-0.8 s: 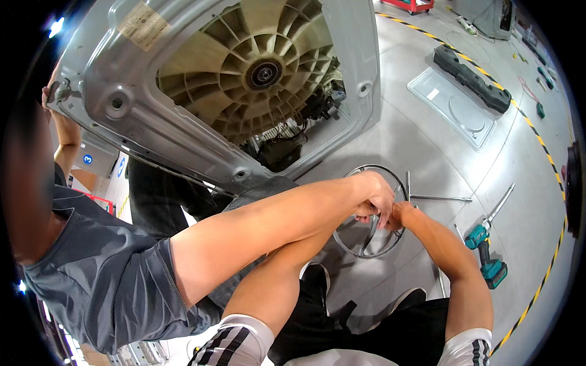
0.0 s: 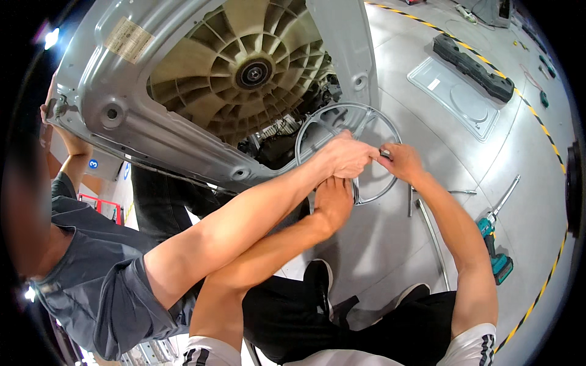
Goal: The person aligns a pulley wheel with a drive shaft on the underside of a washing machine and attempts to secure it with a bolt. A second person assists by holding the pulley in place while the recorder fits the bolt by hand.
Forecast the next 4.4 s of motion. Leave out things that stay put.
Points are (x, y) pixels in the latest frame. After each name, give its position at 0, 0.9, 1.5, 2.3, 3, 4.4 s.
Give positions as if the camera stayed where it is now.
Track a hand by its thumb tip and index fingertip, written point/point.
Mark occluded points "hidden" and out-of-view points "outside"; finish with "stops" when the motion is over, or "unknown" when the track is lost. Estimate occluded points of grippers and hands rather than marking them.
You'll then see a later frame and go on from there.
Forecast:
metal three-spoke pulley wheel: (349, 154) (261, 92) stops
left hand: (341, 141)/(351, 140) (243, 91)/(264, 74) (406, 274)/(424, 265) (244, 82)/(269, 65) (257, 97)/(279, 87) (406, 278)/(409, 276)
right hand: (381, 158)/(387, 152) (417, 153)/(416, 142) (409, 184)/(407, 177) (402, 209)/(404, 208) (398, 212)/(400, 210) (400, 214)/(399, 213)

